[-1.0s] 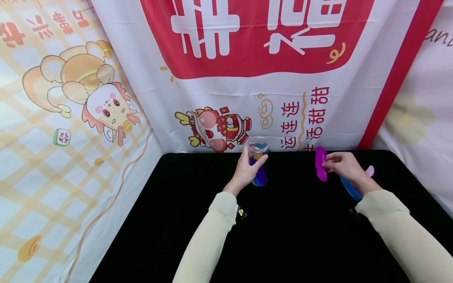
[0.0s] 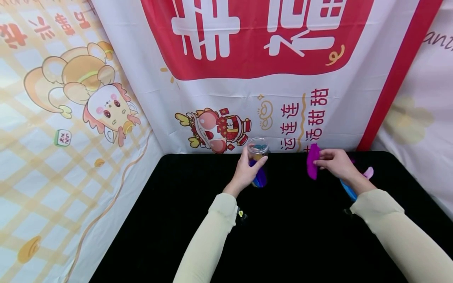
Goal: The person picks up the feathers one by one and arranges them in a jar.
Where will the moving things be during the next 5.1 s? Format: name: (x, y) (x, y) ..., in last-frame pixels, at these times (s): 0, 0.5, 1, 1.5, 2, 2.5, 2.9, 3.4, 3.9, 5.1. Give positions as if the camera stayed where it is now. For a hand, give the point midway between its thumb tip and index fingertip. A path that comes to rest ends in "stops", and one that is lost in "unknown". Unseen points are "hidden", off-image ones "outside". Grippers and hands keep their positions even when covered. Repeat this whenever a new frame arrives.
magenta feather: (312, 162) (310, 158) (308, 156) (305, 154) (302, 152) (299, 151) (297, 149) (295, 146) (291, 143) (285, 138)
right hand: (310, 159) (307, 157) (306, 154) (303, 152) (300, 150) (297, 148) (295, 147) (293, 144) (288, 142) (282, 137)

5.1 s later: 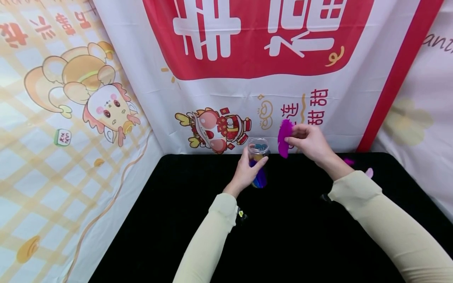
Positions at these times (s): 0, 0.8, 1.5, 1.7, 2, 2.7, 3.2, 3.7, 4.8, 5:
magenta feather: (285, 138) (283, 132) (276, 129) (274, 129) (271, 129) (266, 130) (261, 132) (260, 138) (261, 146) (261, 147)
right hand: (282, 138) (281, 131) (274, 129) (272, 128) (269, 127) (264, 128) (260, 131) (258, 138) (259, 143) (259, 143)

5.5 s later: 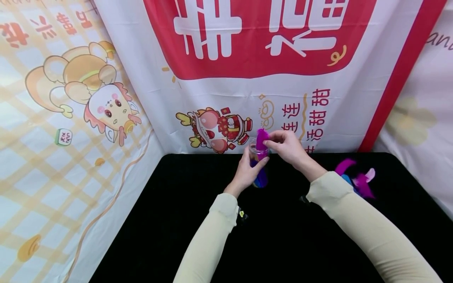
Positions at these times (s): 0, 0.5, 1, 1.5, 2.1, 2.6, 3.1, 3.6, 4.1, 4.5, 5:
magenta feather: (261, 145) (260, 147) (260, 178) stops
right hand: (260, 141) (260, 142) (261, 143) (269, 146) (281, 150) (296, 154) (314, 161) (334, 171) (340, 177) (346, 181) (345, 183)

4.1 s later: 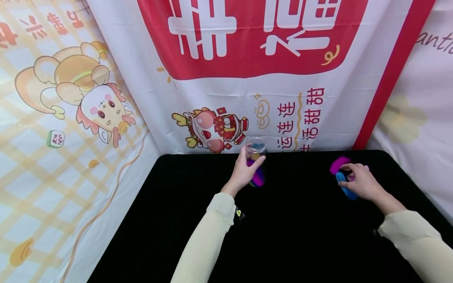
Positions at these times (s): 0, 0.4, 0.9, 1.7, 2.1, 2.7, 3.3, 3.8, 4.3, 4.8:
blue feather: (345, 186) (345, 185) (345, 184) (346, 185) (345, 186) (344, 186) (344, 188) (339, 186) (337, 184) (336, 180)
right hand: (335, 175) (341, 179) (341, 181) (341, 181) (338, 184) (337, 185) (336, 183) (334, 180) (333, 178) (332, 175)

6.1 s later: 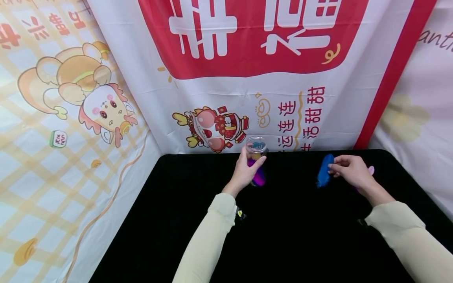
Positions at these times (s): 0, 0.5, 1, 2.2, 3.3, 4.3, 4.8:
blue feather: (324, 171) (319, 167) (314, 163) (306, 155) (299, 149) (291, 146) (288, 142)
right hand: (326, 164) (320, 160) (316, 156) (307, 148) (299, 142) (292, 138) (288, 135)

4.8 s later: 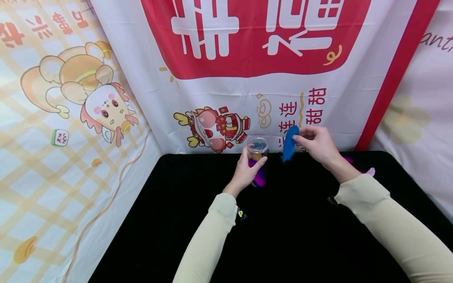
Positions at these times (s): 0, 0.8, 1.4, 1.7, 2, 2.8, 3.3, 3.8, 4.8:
blue feather: (290, 143) (284, 136) (277, 129) (274, 127) (272, 127) (267, 135) (264, 136) (262, 139) (257, 146)
right hand: (290, 136) (285, 130) (279, 124) (277, 122) (274, 121) (268, 129) (265, 131) (262, 134) (255, 138)

